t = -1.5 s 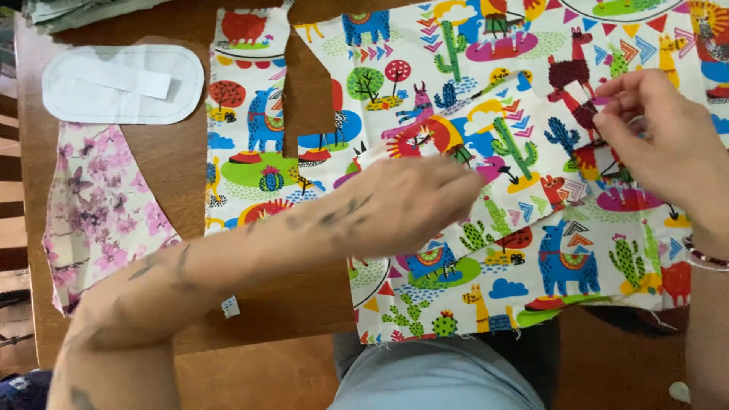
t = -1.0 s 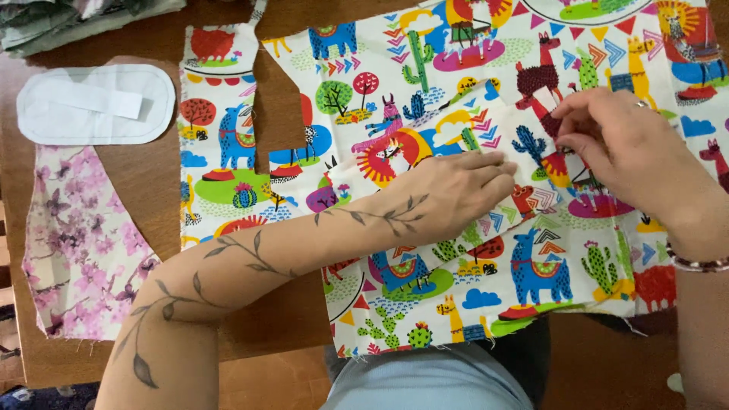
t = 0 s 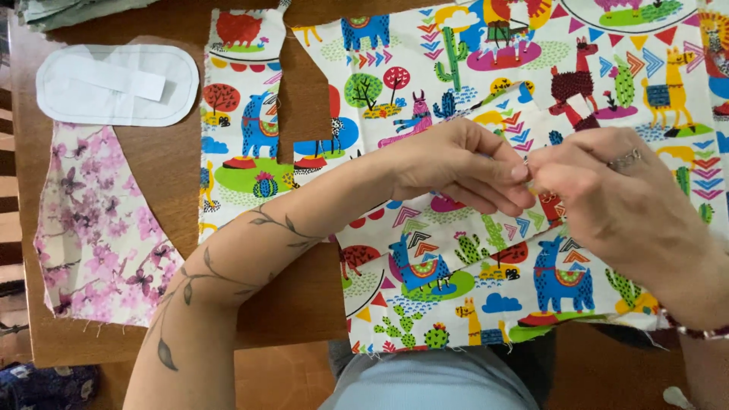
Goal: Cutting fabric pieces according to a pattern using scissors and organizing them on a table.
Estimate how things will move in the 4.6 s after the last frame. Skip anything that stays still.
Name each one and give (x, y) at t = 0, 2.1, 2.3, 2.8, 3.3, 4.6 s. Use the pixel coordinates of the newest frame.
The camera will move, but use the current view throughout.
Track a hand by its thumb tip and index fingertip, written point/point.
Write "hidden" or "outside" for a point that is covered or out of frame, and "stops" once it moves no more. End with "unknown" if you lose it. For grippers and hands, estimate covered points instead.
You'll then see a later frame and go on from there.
llama-print fabric cutout with sun, cactus and blue llama: (467, 205) (467, 205) (467, 205) (466, 195) (480, 202) (503, 107)
left hand: (524, 176)/(529, 184) (393, 61)/(386, 41) (390, 62)/(391, 41) (429, 133)/(420, 127) (431, 153)/(422, 132) (407, 155)/(405, 121)
right hand: (566, 166)/(549, 182) outside (503, 80)/(500, 47) (496, 113)/(492, 102) (509, 87)/(491, 90) (594, 3)/outside

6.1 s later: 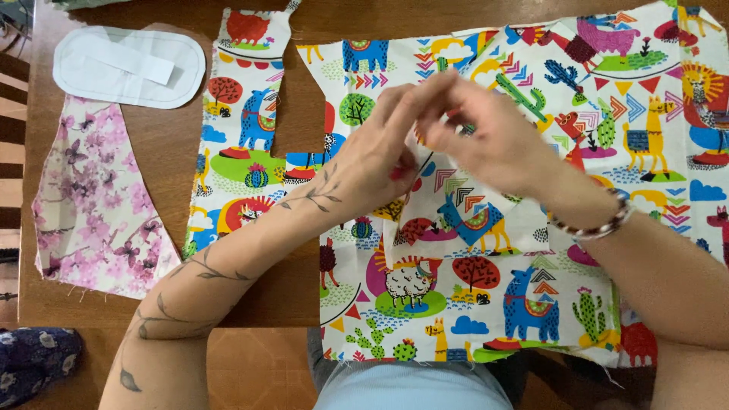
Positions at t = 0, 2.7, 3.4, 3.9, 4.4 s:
llama-print fabric cutout with sun, cactus and blue llama: (490, 154) outside hidden hidden hidden
llama-print fabric cutout with maroon and yellow llamas: (490, 219) (490, 219) (490, 219) (460, 191) (469, 196)
left hand: (400, 167)/(436, 77) outside (360, 200)/(354, 157) (363, 202)/(341, 146) (366, 209)/(359, 212)
right hand: (425, 122)/(428, 128) outside outside (607, 42)/(628, 79) (505, 176)/(545, 133)

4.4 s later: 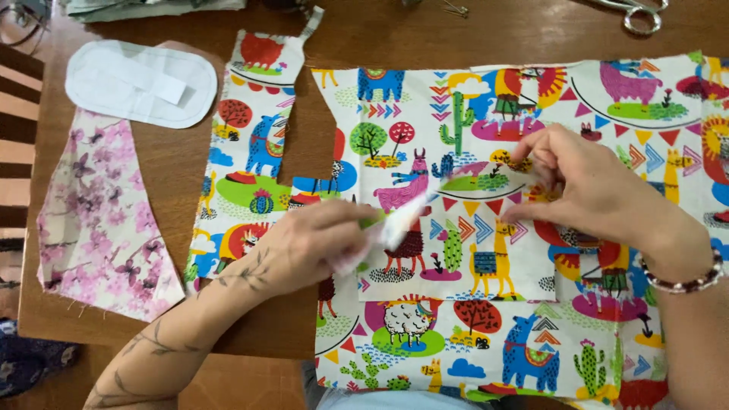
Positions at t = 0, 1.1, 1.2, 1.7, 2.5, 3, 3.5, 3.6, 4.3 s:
llama-print fabric cutout with maroon and yellow llamas: (469, 233) (473, 218) (471, 190) (470, 149) (471, 157) (469, 156) (507, 181) (516, 205) (530, 299)
left hand: (364, 245)/(357, 247) (355, 211)/(373, 192) (358, 185)/(375, 162) (375, 119)/(383, 110) (379, 125)/(379, 116) (375, 119)/(381, 105) (413, 209)/(435, 204) (422, 241)/(425, 244) (361, 330)/(412, 330)
right hand: (507, 217)/(550, 178) (552, 149)/(606, 145) (559, 122)/(602, 131) (548, 77)/(592, 88) (526, 91)/(563, 106) (492, 140)/(537, 121) (669, 34)/(644, 40) (687, 28)/(652, 45) outside/(711, 19)

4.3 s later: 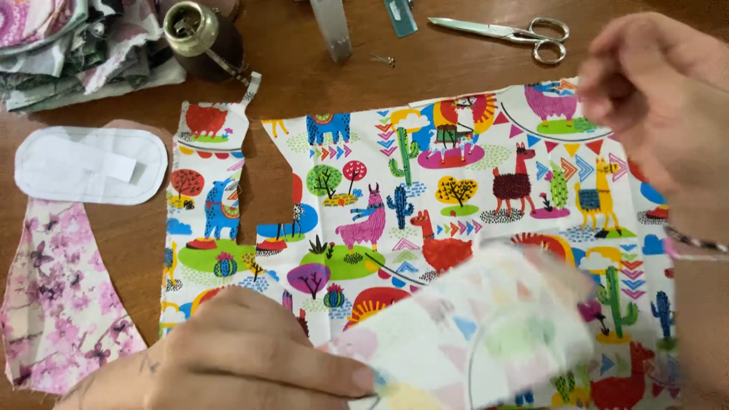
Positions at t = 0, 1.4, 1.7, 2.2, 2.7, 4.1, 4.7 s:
llama-print fabric cutout with maroon and yellow llamas: (478, 330) (399, 350) (394, 350) (396, 356) (398, 364) (448, 329) (436, 343)
large llama-print fabric sheet: (444, 233) (455, 219) (450, 208) (455, 232) stops
left hand: outside/(351, 398) (310, 323)/(311, 292) (302, 320)/(301, 296) (301, 321)/(316, 306) (295, 344)/(303, 323) (313, 358)/(320, 347) (324, 357)/(325, 338)
right hand: (624, 29)/(595, 53) (602, 163)/(642, 102) (598, 146)/(656, 143) (454, 356)/(499, 311) (472, 356)/(495, 313) (556, 269)/(565, 267) (533, 287)/(572, 288)

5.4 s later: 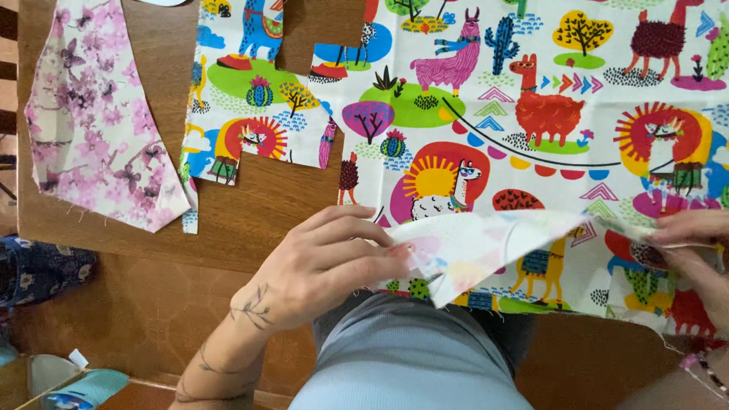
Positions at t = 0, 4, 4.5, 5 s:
llama-print fabric cutout with maroon and yellow llamas: (524, 251) (507, 215) (501, 222) (493, 218)
left hand: (381, 277)/(404, 264) (381, 201)/(358, 182) (424, 212)/(445, 207) (506, 243)/(515, 182)

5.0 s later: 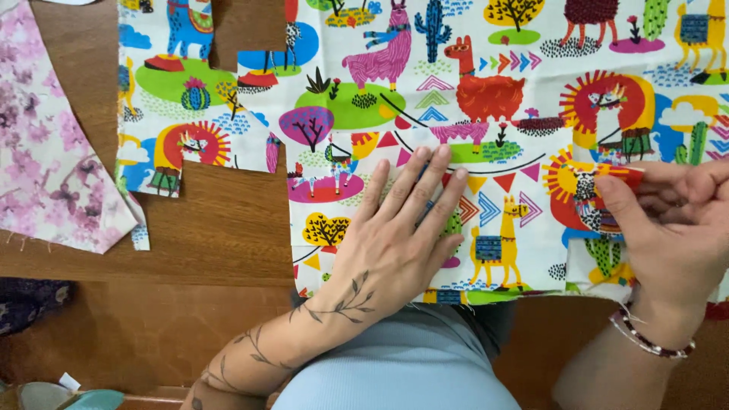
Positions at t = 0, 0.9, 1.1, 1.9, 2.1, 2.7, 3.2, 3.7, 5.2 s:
llama-print fabric cutout with maroon and yellow llamas: (456, 207) (418, 251) (444, 254) (457, 204) (463, 208) (463, 208) (463, 208) (463, 208) (453, 213)
left hand: (463, 234)/(465, 172) (394, 210)/(363, 195) (393, 210)/(366, 203) (459, 240)/(469, 176) (468, 244)/(468, 181) (483, 259)/(479, 175) (468, 280)/(471, 190) (495, 258)/(508, 184) (413, 250)/(408, 187)
right hand: (605, 173)/(667, 193) (463, 346)/(438, 338) (515, 346)/(596, 342) (615, 177)/(663, 246) (475, 243)/(486, 260) (498, 211)/(533, 215) (496, 213)/(539, 177) (499, 212)/(529, 202) (621, 193)/(599, 190)

